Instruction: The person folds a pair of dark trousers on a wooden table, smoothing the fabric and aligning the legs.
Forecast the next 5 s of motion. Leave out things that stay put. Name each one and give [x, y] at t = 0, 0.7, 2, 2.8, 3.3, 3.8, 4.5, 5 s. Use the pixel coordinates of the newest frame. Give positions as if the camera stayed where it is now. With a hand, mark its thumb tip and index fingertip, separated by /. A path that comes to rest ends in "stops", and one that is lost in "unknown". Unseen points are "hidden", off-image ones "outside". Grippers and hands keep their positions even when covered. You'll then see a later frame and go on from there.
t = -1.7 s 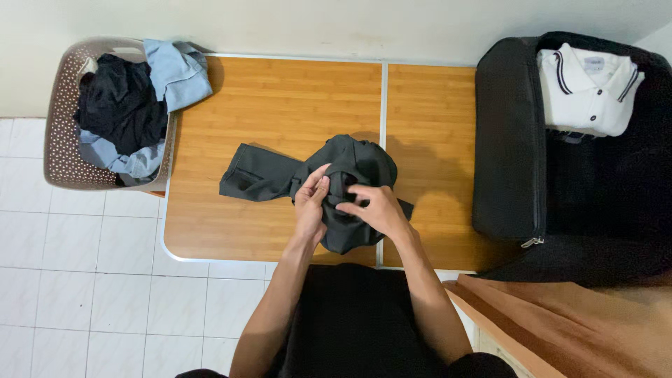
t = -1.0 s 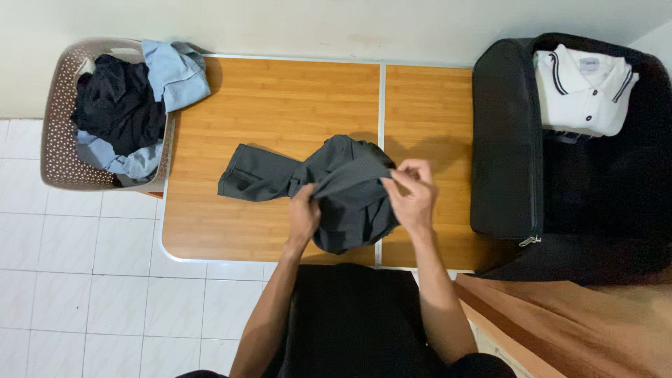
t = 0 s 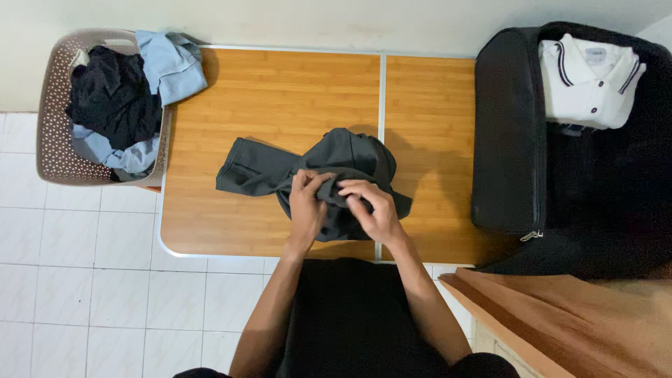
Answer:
left hand: [325, 196]/[333, 176] [320, 198]/[322, 183] [340, 188]/[335, 168] [299, 171]/[299, 173] [304, 174]/[305, 173] [312, 186]/[306, 187] [332, 214]/[328, 203] [310, 189]/[304, 184]
right hand: [347, 206]/[344, 197] [364, 191]/[363, 183] [349, 200]/[345, 173] [349, 208]/[357, 201] [339, 228]/[357, 223] [361, 206]/[364, 213] [340, 201]/[334, 189] [372, 208]/[360, 198]

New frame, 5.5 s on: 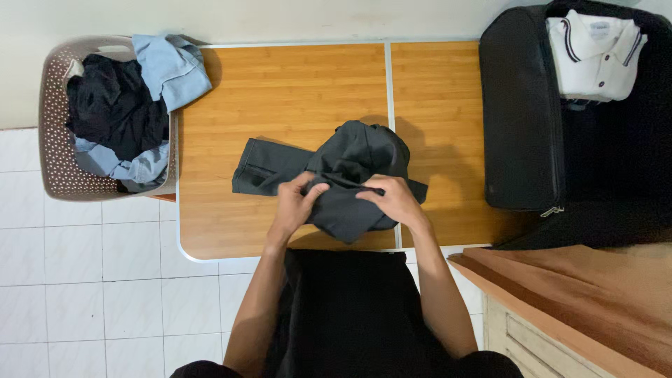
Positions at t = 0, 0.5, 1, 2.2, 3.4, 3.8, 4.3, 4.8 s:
dark gray trousers: [344, 176] [344, 172] [355, 180] [363, 159] [341, 161] [342, 159] [338, 153] [340, 152]
left hand: [326, 185]/[321, 185] [352, 206]/[344, 192] [301, 195]/[301, 189] [344, 192]/[320, 159] [337, 212]/[335, 188] [341, 191]/[341, 189] [308, 161]/[310, 157] [354, 192]/[342, 176]
right hand: [357, 198]/[363, 190] [355, 202]/[351, 194] [464, 143]/[461, 138] [415, 150]/[414, 141] [348, 211]/[351, 210] [360, 203]/[365, 185] [380, 167]/[382, 165] [362, 164]/[369, 171]

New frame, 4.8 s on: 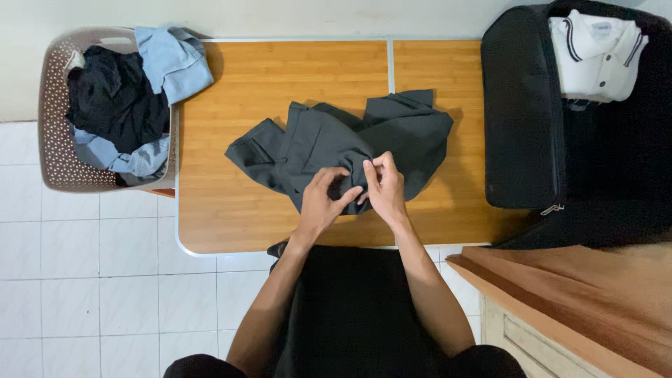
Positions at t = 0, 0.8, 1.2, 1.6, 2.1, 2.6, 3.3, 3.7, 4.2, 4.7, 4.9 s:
dark gray trousers: [344, 150] [345, 151] [348, 152] [358, 153] [360, 149] [356, 149] [360, 150] [361, 153] [354, 152] stops
left hand: [357, 190]/[345, 174] [319, 158]/[329, 157] [341, 189]/[331, 169] [309, 165]/[311, 154] [351, 182]/[342, 166] [333, 171]/[335, 171] [359, 207]/[338, 174] [315, 175]/[314, 166] [319, 177]/[329, 164] [341, 176]/[332, 177] [330, 166]/[326, 172]
right hand: [365, 162]/[372, 169] [350, 177]/[352, 173] [375, 159]/[366, 152] [409, 145]/[402, 156] [388, 153]/[378, 151] [351, 183]/[351, 177] [378, 151]/[372, 155] [401, 139]/[399, 145] [386, 153]/[385, 154] [348, 180]/[357, 169] [346, 191]/[354, 180]

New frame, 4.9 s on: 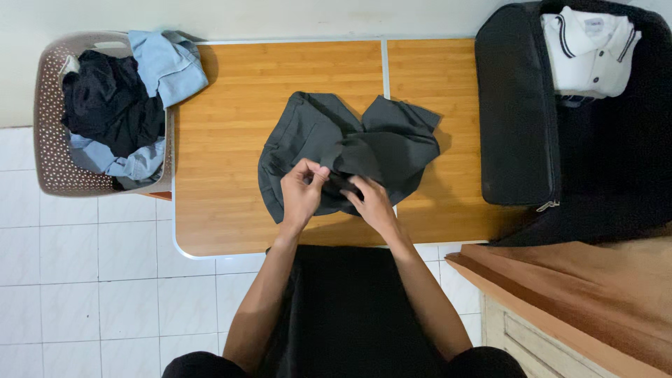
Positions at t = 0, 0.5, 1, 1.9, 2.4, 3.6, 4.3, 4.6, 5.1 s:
left hand: [326, 168]/[322, 173] [313, 164]/[320, 172] [340, 200]/[322, 174] [290, 168]/[286, 157] [340, 175]/[337, 173] [342, 186]/[330, 167] [305, 174]/[303, 166] [352, 189]/[354, 186] [356, 196]/[348, 175]
right hand: [343, 192]/[350, 181] [341, 196]/[343, 176] [357, 178]/[359, 172] [391, 164]/[399, 173] [346, 183]/[347, 168] [360, 174]/[361, 178] [387, 161]/[386, 167] [379, 161]/[379, 169] [375, 162]/[376, 161]

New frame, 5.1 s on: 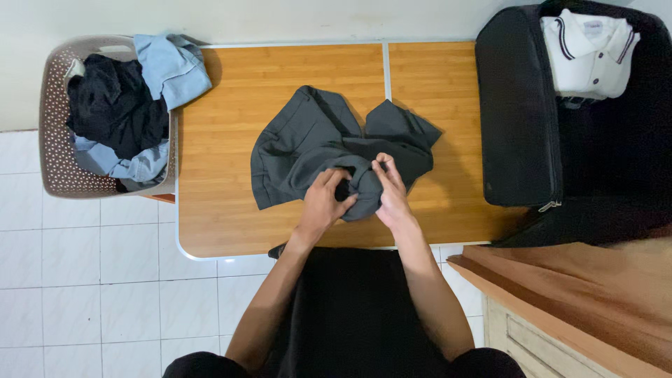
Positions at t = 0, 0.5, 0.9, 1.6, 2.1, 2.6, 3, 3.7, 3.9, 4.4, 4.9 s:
left hand: [356, 197]/[349, 175] [326, 175]/[322, 177] [331, 183]/[328, 181] [325, 180]/[321, 177] [349, 190]/[341, 184] [329, 178]/[322, 176] [337, 186]/[331, 182] [349, 185]/[338, 172] [357, 176]/[349, 164] [304, 179]/[312, 168] [329, 184]/[331, 173]
right hand: [376, 163]/[377, 162] [379, 168]/[378, 168] [347, 186]/[351, 170] [392, 167]/[388, 164] [396, 167]/[391, 162] [379, 175]/[380, 165] [355, 186]/[354, 175] [381, 168]/[377, 163] [369, 173]/[365, 168] [391, 171]/[386, 167] [397, 170]/[394, 166]

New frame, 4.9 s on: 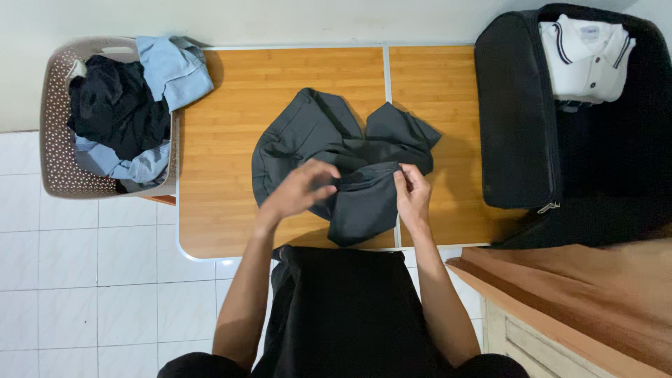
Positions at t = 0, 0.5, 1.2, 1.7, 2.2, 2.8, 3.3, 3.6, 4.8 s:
dark gray trousers: [342, 161] [341, 162] [342, 162] [341, 158] [340, 163] [342, 165] [346, 159] [355, 171] [358, 186]
left hand: [330, 185]/[332, 174] [341, 195]/[340, 187] [334, 188]/[317, 182] [345, 212]/[341, 199] [323, 193]/[310, 193] [309, 202]/[293, 179] [335, 198]/[323, 174] [309, 204]/[297, 176] [310, 207]/[294, 203]
right hand: [397, 172]/[394, 168] [387, 178]/[393, 162] [370, 212]/[374, 175] [361, 190]/[341, 182] [373, 177]/[368, 170] [393, 180]/[395, 162] [345, 185]/[343, 169] [374, 162]/[372, 158] [370, 202]/[374, 181]

